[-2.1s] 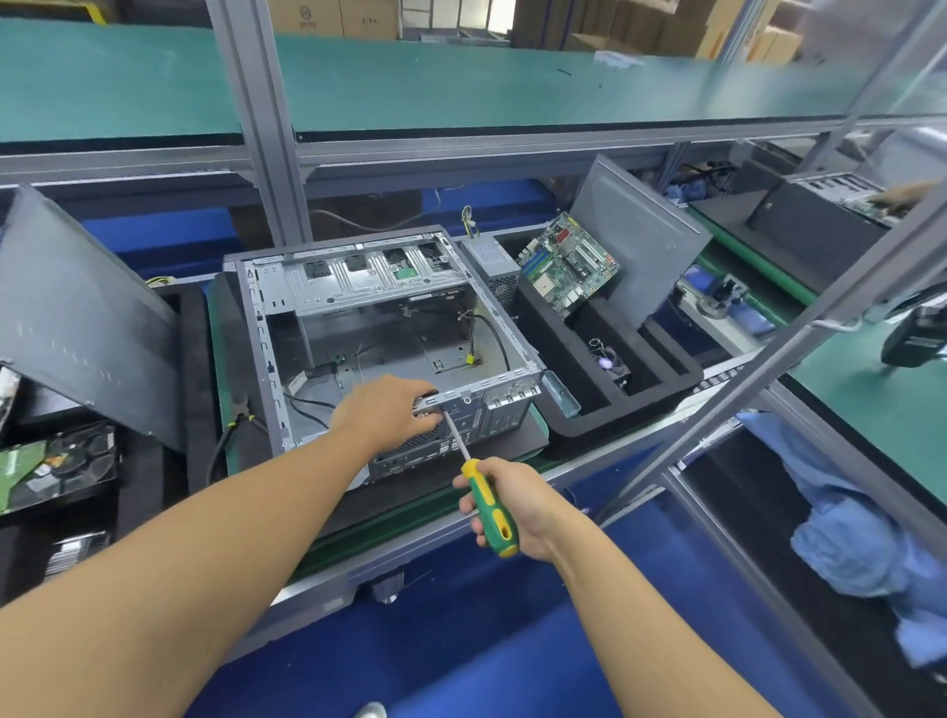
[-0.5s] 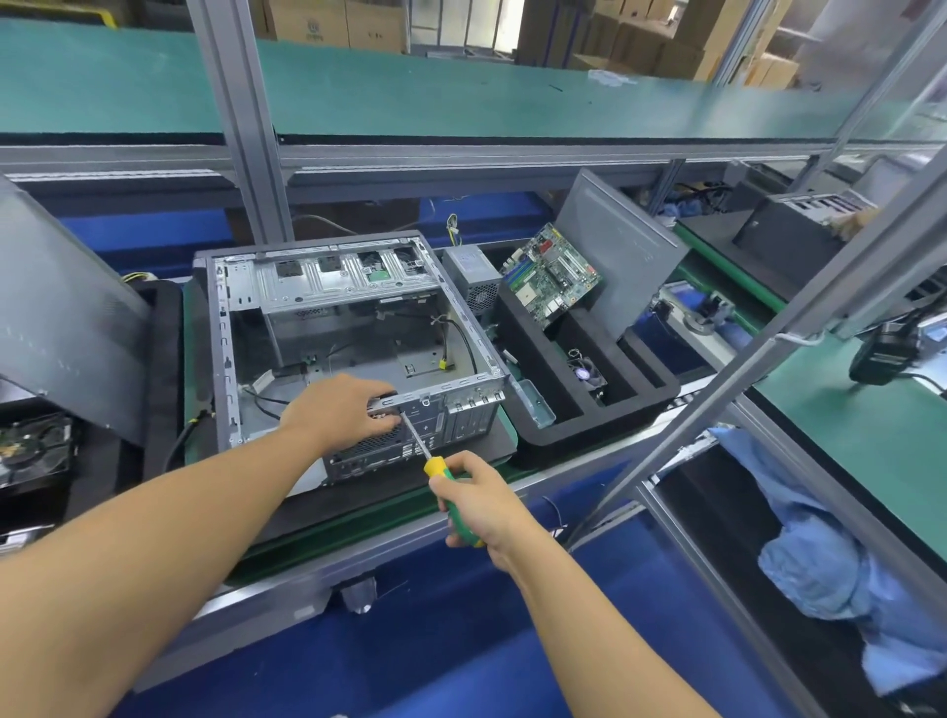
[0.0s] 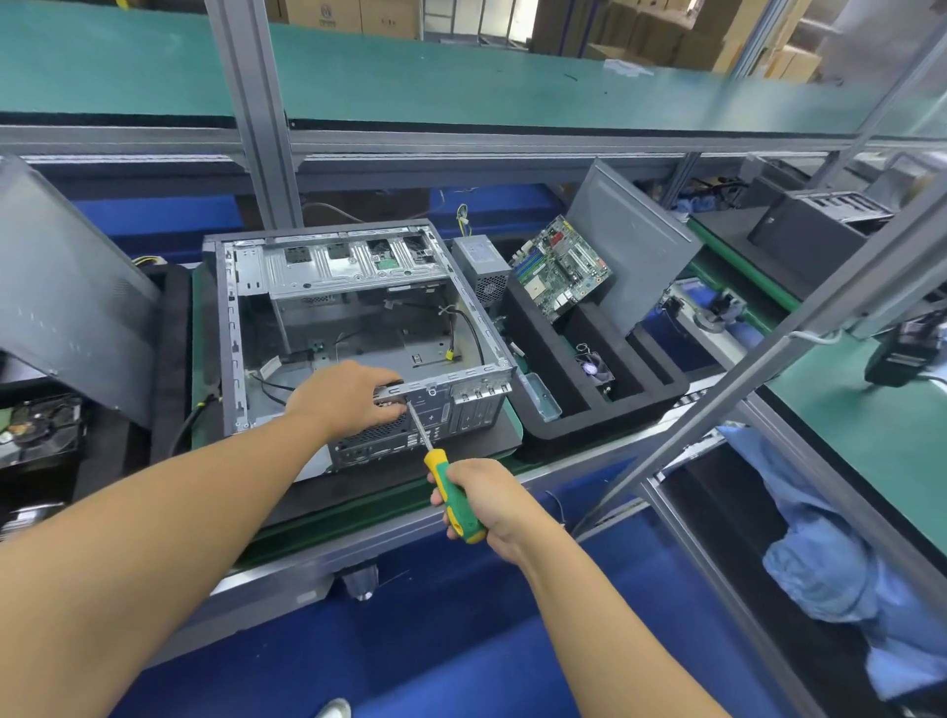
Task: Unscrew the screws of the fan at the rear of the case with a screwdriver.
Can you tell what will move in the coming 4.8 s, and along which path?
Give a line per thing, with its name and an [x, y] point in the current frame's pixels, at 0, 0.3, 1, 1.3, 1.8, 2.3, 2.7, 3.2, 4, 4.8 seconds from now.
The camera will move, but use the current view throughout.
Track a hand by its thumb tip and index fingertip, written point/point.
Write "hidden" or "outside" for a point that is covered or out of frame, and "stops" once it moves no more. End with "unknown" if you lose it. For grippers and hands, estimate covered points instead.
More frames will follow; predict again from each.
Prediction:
green and yellow screwdriver: [445, 480] [449, 475] [446, 478] [443, 476] [434, 483] [443, 482] [437, 480] [434, 485] [437, 476] [478, 435]
left hand: [404, 400]/[399, 372] [404, 399]/[398, 374] [405, 401]/[401, 376] [407, 401]/[402, 376] [368, 408]/[384, 397] [450, 442]/[441, 452] [438, 443]/[441, 444] [441, 452]/[439, 445] [417, 394]/[415, 403] [437, 381]/[446, 389]
right hand: [451, 475]/[428, 484] [439, 469]/[442, 470] [442, 469]/[440, 476] [433, 466]/[439, 472] [433, 475]/[423, 483] [426, 470]/[437, 470] [442, 476]/[422, 491] [433, 466]/[409, 483] [426, 470]/[438, 464] [451, 446]/[459, 439]

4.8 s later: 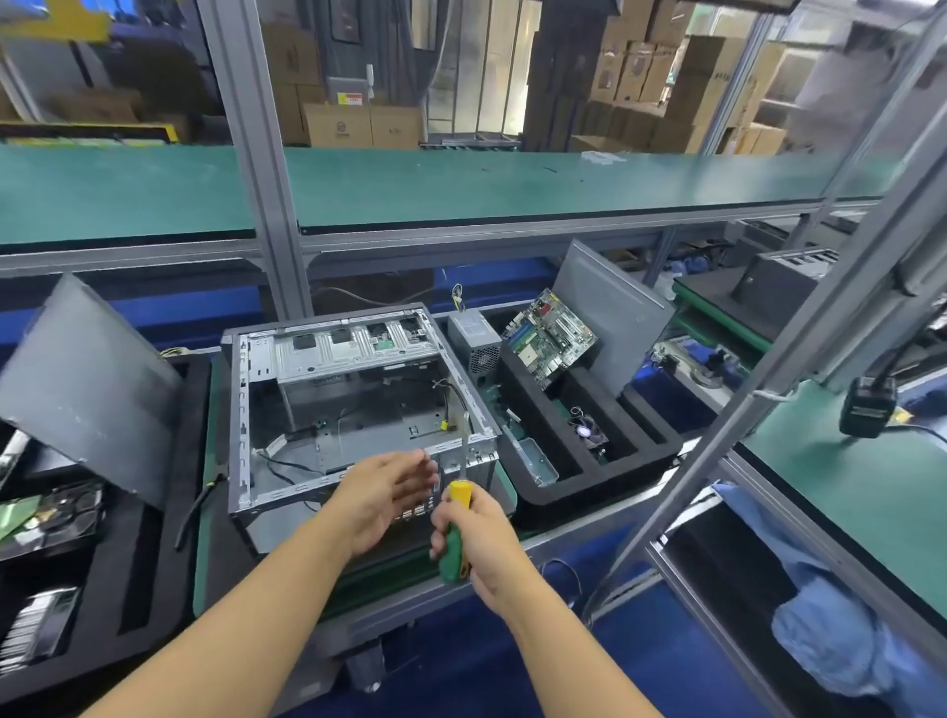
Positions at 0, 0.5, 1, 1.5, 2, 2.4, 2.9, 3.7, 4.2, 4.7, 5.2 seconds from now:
green and yellow screwdriver: [459, 505] [512, 424] [571, 413] [545, 433] [524, 363] [453, 398] [361, 529] [357, 593] [357, 586] [358, 591] [361, 600]
left hand: [421, 454]/[431, 462] [495, 412]/[501, 405] [546, 401]/[548, 398] [496, 411]/[509, 413] [484, 358]/[490, 358] [372, 454]/[371, 457] [346, 497]/[350, 464] [334, 508]/[337, 492] [332, 508]/[324, 498] stops
right hand: [433, 517]/[441, 509] [490, 404]/[484, 415] [550, 407]/[546, 414] [547, 442]/[544, 443] [510, 362]/[515, 375] [442, 394]/[437, 407] [355, 520]/[341, 531] [355, 584]/[345, 551] [357, 579]/[348, 546] [356, 576]/[351, 548] [353, 582]/[339, 591]

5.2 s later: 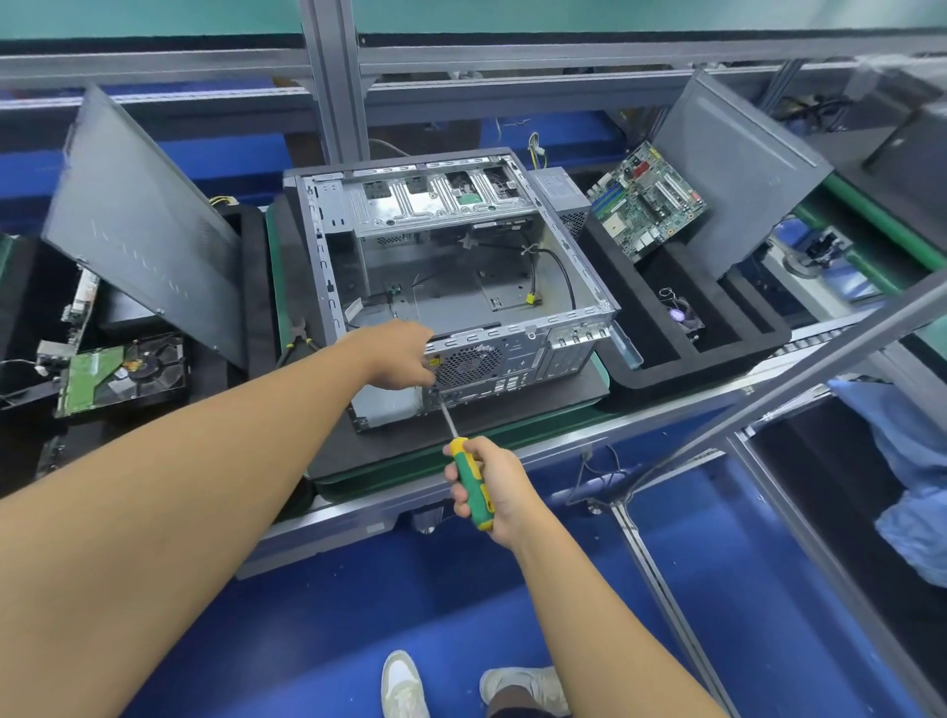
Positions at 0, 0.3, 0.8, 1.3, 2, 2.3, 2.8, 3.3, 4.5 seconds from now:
left hand: [432, 377]/[420, 363] [432, 376]/[416, 365] [425, 374]/[406, 388] [424, 374]/[403, 387] [425, 375]/[402, 391] [426, 375]/[403, 389] [426, 375]/[404, 389] [428, 374]/[404, 370] [450, 354]/[455, 328]
right hand: [458, 449]/[442, 457] [457, 449]/[440, 469] [463, 442]/[466, 471] [464, 446]/[446, 470] [463, 447]/[475, 472] [467, 453]/[454, 474] [462, 455]/[446, 475] [474, 450]/[445, 468] [469, 459]/[440, 474]

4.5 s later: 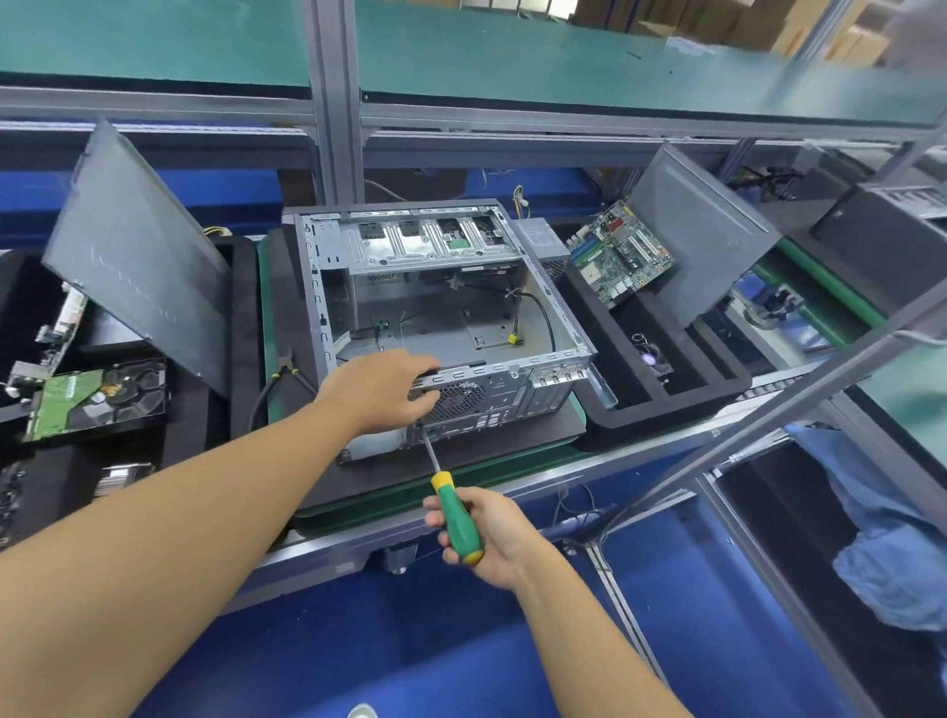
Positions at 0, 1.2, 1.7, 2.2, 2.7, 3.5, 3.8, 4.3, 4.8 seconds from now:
left hand: [436, 390]/[442, 365] [438, 391]/[422, 382] [438, 393]/[408, 394] [438, 395]/[412, 393] [435, 401]/[420, 382] [427, 407]/[411, 396] [427, 407]/[407, 398] [427, 405]/[401, 397] [425, 405]/[398, 397]
right hand: [451, 494]/[421, 508] [447, 489]/[421, 502] [445, 491]/[455, 502] [433, 498]/[417, 510] [445, 494]/[454, 519] [446, 502]/[461, 509] [450, 497]/[429, 517] [437, 500]/[445, 515] [445, 499]/[436, 515]

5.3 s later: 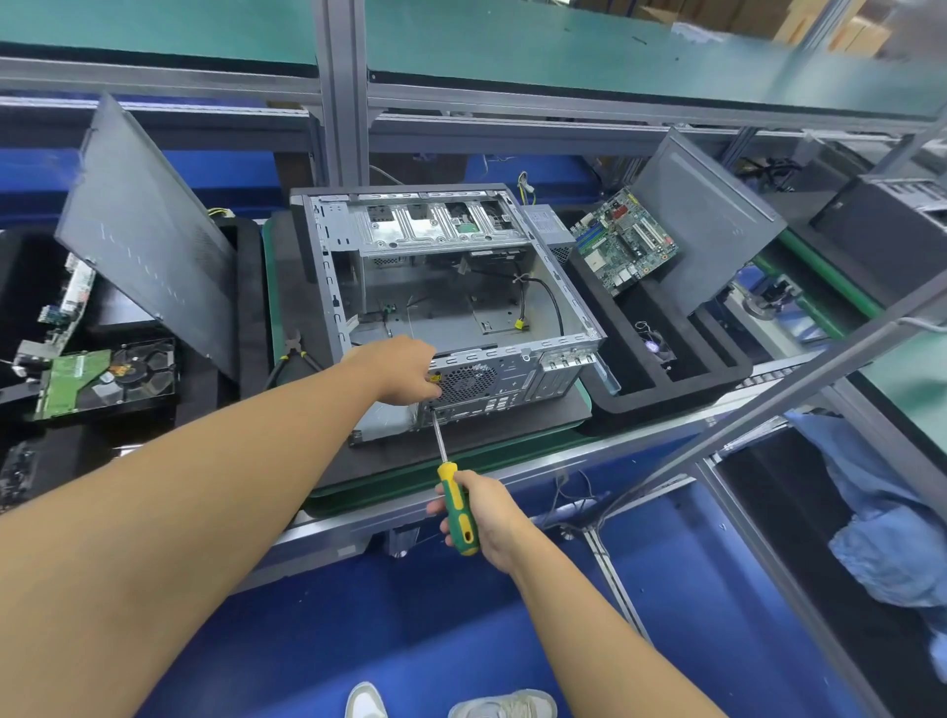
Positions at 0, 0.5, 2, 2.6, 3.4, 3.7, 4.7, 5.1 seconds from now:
left hand: [438, 387]/[411, 381] [437, 386]/[413, 380] [440, 391]/[443, 376] [440, 391]/[445, 373] [441, 389]/[444, 365] [441, 389]/[442, 370] [439, 384]/[429, 381] [446, 378]/[434, 370]
right hand: [452, 476]/[435, 493] [449, 482]/[455, 486] [453, 479]/[447, 485] [457, 486]/[430, 494] [459, 482]/[435, 489] [454, 476]/[451, 483] [451, 478]/[459, 471] [459, 481]/[440, 485]

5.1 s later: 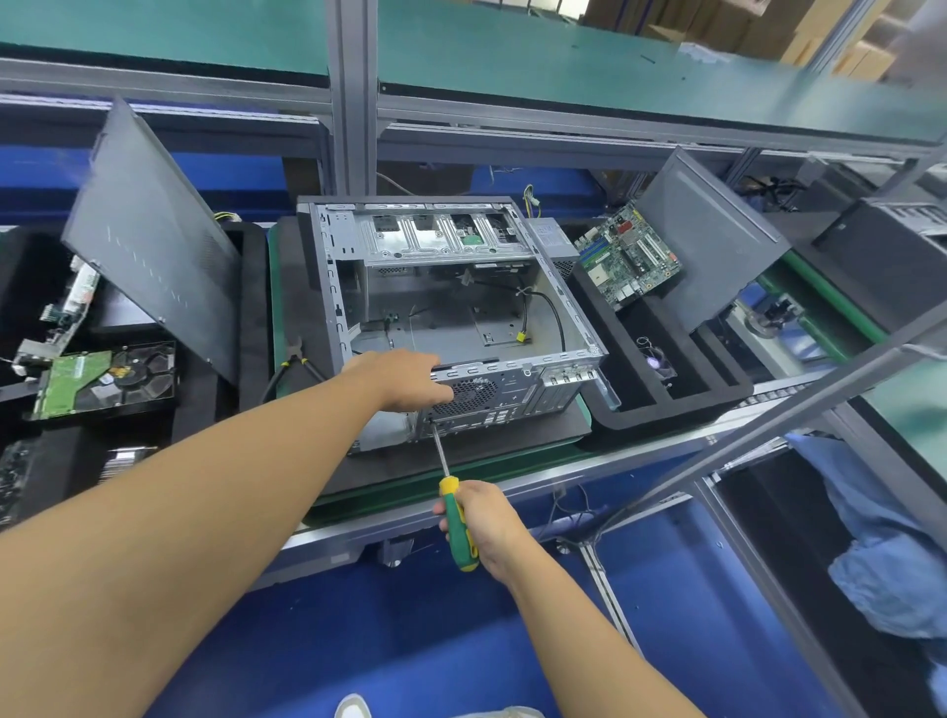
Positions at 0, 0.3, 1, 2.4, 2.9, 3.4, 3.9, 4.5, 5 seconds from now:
green and yellow screwdriver: [453, 505] [455, 502] [453, 503] [535, 445] [636, 363] [674, 342] [624, 367] [628, 305] [556, 386]
left hand: [446, 391]/[435, 382] [450, 384]/[437, 372] [449, 384]/[445, 365] [470, 427]/[482, 436] [601, 347]/[609, 374] [654, 328]/[642, 339] [600, 330]/[588, 334] [602, 260]/[617, 258] [451, 406]/[458, 384]
right hand: [456, 495]/[437, 498] [452, 494]/[452, 488] [449, 483]/[438, 492] [505, 436]/[506, 428] [611, 353]/[607, 348] [664, 343]/[676, 344] [623, 367]/[623, 374] [621, 290]/[607, 295] [552, 370]/[535, 369]

